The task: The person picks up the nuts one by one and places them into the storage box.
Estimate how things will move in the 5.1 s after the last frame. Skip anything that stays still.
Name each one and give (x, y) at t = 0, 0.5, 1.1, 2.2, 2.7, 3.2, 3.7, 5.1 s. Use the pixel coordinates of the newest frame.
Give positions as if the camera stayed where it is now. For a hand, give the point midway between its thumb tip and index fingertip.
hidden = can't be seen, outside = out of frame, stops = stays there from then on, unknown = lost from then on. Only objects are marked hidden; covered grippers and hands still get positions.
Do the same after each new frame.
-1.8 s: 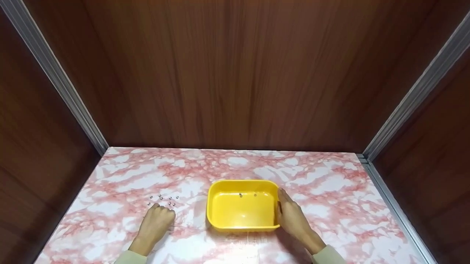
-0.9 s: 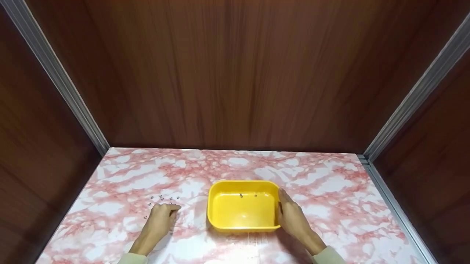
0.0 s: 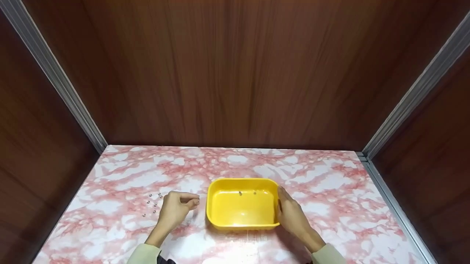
small metal nut: (198, 199) (210, 195) (222, 192) (234, 191) (235, 193) stops
left hand: (202, 197) (213, 192) (226, 189) (239, 188) (238, 189) (235, 187) (229, 179) (178, 202)

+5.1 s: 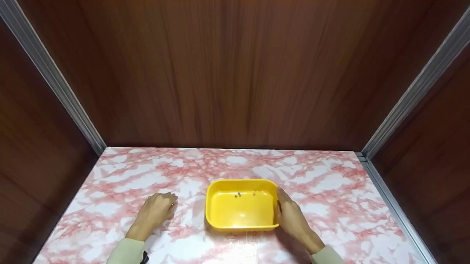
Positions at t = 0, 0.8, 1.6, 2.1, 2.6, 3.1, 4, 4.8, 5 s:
small metal nut: (173, 204) hidden hidden (180, 200) (187, 196) (195, 193) (212, 192) (226, 190) (228, 191)
left hand: (177, 203) (174, 207) (175, 208) (180, 205) (191, 196) (199, 191) (216, 190) (230, 186) (232, 186)

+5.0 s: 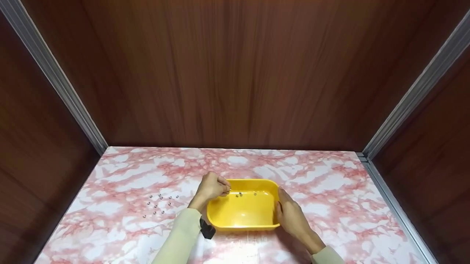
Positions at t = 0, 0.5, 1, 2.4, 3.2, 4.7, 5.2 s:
small metal nut: (177, 197) (177, 197) (177, 197) (177, 197) hidden (183, 193) (190, 192)
left hand: (233, 186) (236, 188) (233, 186) (185, 194) (175, 201) (184, 196) (195, 192)

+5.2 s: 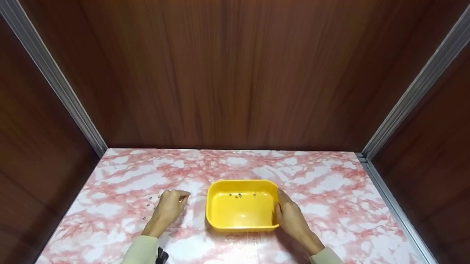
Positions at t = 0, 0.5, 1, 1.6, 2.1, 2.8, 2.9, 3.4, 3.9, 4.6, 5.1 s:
small metal nut: (189, 194) (200, 191) (210, 191) (225, 191) (235, 193) (235, 197) (236, 198) stops
left hand: (194, 193) (204, 189) (214, 188) (229, 186) (238, 189) (240, 191) (239, 191) (235, 183) (209, 181) (185, 193) (174, 206)

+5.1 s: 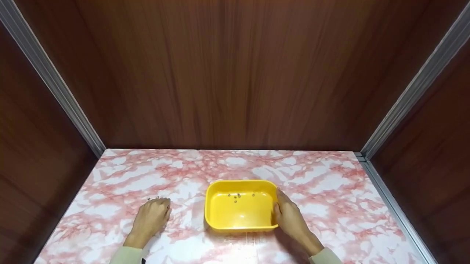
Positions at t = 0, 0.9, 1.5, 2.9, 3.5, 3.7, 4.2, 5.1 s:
small metal nut: hidden hidden hidden (199, 193) (213, 190) (219, 192) (226, 194) (233, 196)
left hand: (172, 207) (169, 207) (171, 208) (202, 190) (217, 186) (223, 188) (231, 191) (232, 187)

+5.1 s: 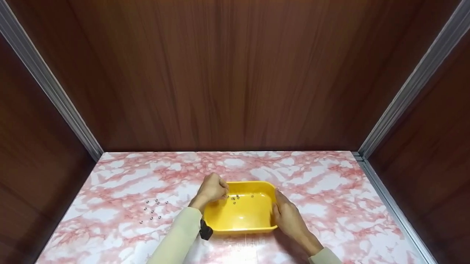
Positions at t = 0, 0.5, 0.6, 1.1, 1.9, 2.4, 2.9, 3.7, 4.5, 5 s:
small metal nut: (159, 217) (159, 217) (159, 217) (159, 217) (159, 217) hidden hidden (171, 211) (197, 203) (212, 192)
left hand: (231, 188) (221, 178) (219, 176) (192, 193) (166, 217) (165, 223) (167, 223) (175, 212) (200, 199) (216, 188)

